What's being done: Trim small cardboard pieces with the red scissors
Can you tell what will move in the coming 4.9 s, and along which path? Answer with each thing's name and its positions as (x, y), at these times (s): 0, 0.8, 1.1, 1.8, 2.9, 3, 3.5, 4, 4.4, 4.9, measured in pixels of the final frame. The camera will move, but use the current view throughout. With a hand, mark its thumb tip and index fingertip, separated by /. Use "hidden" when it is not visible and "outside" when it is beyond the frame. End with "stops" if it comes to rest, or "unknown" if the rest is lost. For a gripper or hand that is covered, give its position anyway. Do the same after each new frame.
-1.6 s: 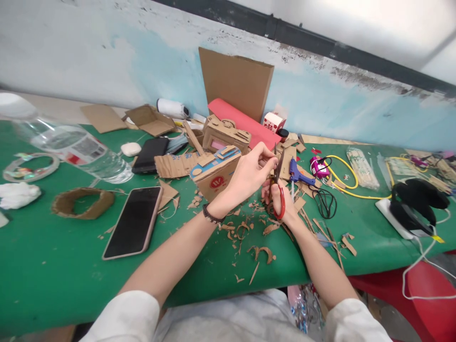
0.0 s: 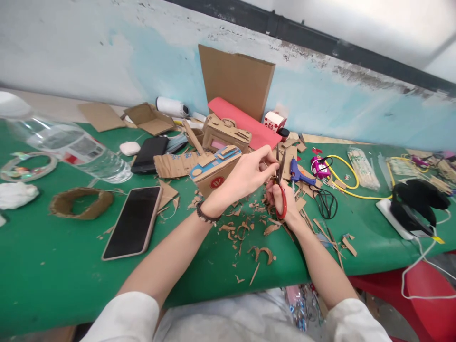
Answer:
tiny cardboard piece: (278, 167) (275, 168) (276, 168) (275, 166) (274, 166) (275, 166) (272, 168) (279, 166) (275, 168) (267, 171)
left hand: (280, 166)/(274, 168) (278, 169)/(275, 170) (278, 165)/(275, 166) (277, 166)/(273, 164) (277, 163)/(273, 166) (277, 163)/(273, 166) (276, 168)/(273, 170) (281, 165)/(277, 173) (277, 167)/(274, 172) (272, 172)/(263, 176)

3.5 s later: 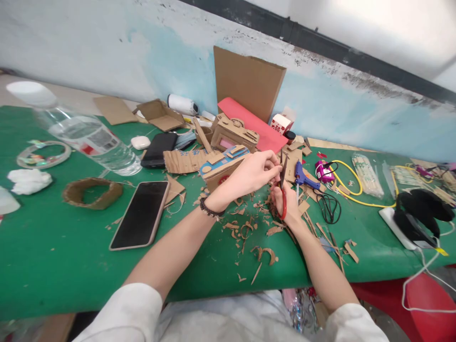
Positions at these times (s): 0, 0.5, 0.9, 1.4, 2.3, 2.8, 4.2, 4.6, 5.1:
left hand: (284, 168)/(281, 170) (290, 166)/(285, 174) (286, 168)/(282, 173) (280, 172)/(271, 176) (283, 165)/(279, 165) (282, 166)/(279, 165) (286, 166)/(281, 167) (281, 166)/(278, 168) (284, 167)/(281, 172)

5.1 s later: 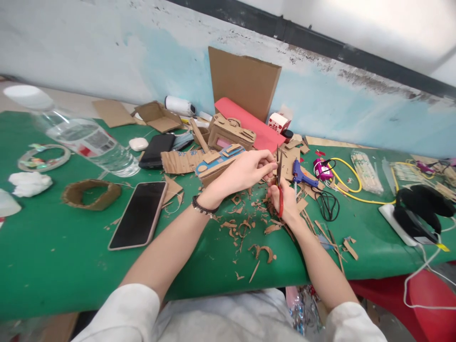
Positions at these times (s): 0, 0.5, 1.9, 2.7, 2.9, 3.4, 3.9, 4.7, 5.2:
red-handled scissors: (279, 186) (285, 184) (280, 185) (280, 184) (279, 184) (279, 184) (300, 182) (284, 184) (281, 186)
tiny cardboard piece: (276, 167) (283, 163) (280, 164) (275, 165) (273, 167) (269, 161) (280, 175) (286, 164) (285, 167)
left hand: (279, 165)/(277, 170) (284, 162)/(282, 166) (282, 164)/(279, 168) (278, 165)/(277, 167) (276, 167)/(274, 171) (271, 162)/(269, 166) (283, 176)/(280, 182) (289, 161)/(283, 163) (287, 165)/(283, 166)
right hand: (270, 185)/(269, 185) (274, 182)/(273, 182) (271, 185)/(267, 182) (270, 185)/(272, 188) (269, 186)/(271, 188) (269, 186)/(271, 190) (284, 177)/(283, 177) (278, 182)/(270, 174) (272, 181)/(268, 169)

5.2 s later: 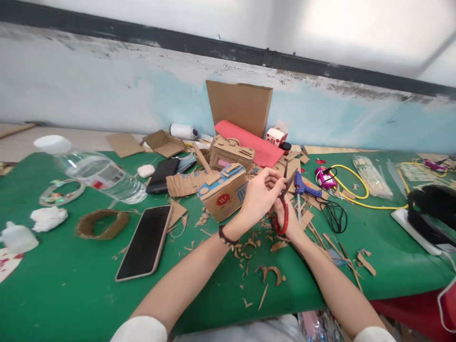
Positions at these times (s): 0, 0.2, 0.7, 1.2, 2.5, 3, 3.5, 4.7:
red-handled scissors: (283, 199) (282, 200) (283, 198) (283, 198) hidden (278, 199) (284, 197) (302, 190)
tiny cardboard piece: (284, 181) (283, 181) (282, 180) (283, 182) (277, 180) (270, 184) (275, 181) (283, 192)
left hand: (285, 179)/(282, 180) (285, 180)/(282, 181) (283, 180)/(282, 182) (282, 183)/(281, 183) (278, 181)/(278, 183) (268, 183)/(268, 186) (277, 181)/(276, 183) (285, 192)/(286, 192)
right hand: (273, 196)/(269, 183) (273, 196)/(267, 188) (275, 195)/(267, 200) (274, 193)/(267, 192) unknown

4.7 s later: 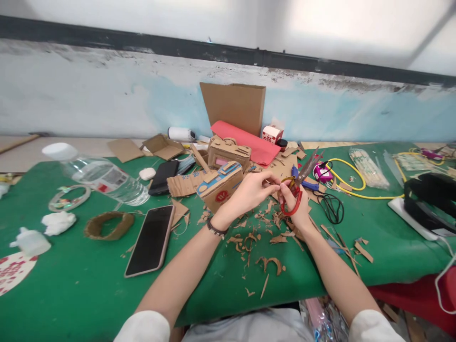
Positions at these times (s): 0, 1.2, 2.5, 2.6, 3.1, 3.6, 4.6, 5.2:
narrow cardboard strip: hidden hidden hidden hidden hidden hidden (271, 196) (269, 181)
left hand: (280, 186)/(281, 187) (282, 178)/(280, 178) (217, 219)/(219, 217) (204, 216)/(205, 217) (193, 205)/(196, 200) (252, 203)/(255, 196) (267, 206)/(269, 198) (273, 187)/(269, 185)
right hand: (282, 183)/(283, 186) (280, 183)/(279, 190) (285, 180)/(285, 187) (286, 180)/(286, 186) (292, 176)/(292, 183) (290, 178)/(289, 184) (278, 184)/(279, 189) (280, 183)/(284, 181)

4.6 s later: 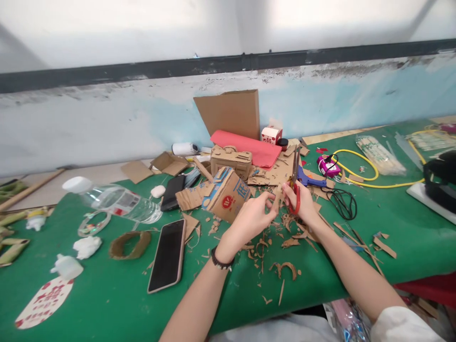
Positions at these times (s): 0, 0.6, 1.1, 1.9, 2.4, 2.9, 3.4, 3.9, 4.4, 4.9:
red-handled scissors: (294, 183) (298, 181) (281, 195) (279, 197) (280, 197) (300, 180) (295, 184) (290, 186) (286, 191) (285, 193)
narrow cardboard strip: (276, 199) (272, 185) (267, 175) (262, 179) (262, 180) hidden hidden hidden hidden hidden
small cardboard piece: hidden hidden hidden hidden hidden hidden hidden (262, 170) (278, 170) (279, 173)
left hand: (273, 210)/(275, 202) (277, 190)/(272, 188) (275, 179)/(274, 181) (263, 180)/(260, 193) (263, 180)/(259, 194) (270, 190)/(271, 194) (266, 172)/(268, 170) (271, 170)/(272, 164) (280, 173)/(276, 172) (282, 174)/(277, 178)
right hand: (281, 187)/(284, 191) (283, 185)/(288, 182) (272, 205)/(269, 196) (271, 202)/(278, 208) (270, 202)/(282, 209) (291, 179)/(293, 191) (285, 185)/(291, 194) (284, 186)/(282, 193) (277, 194)/(272, 193) (279, 193)/(273, 201)

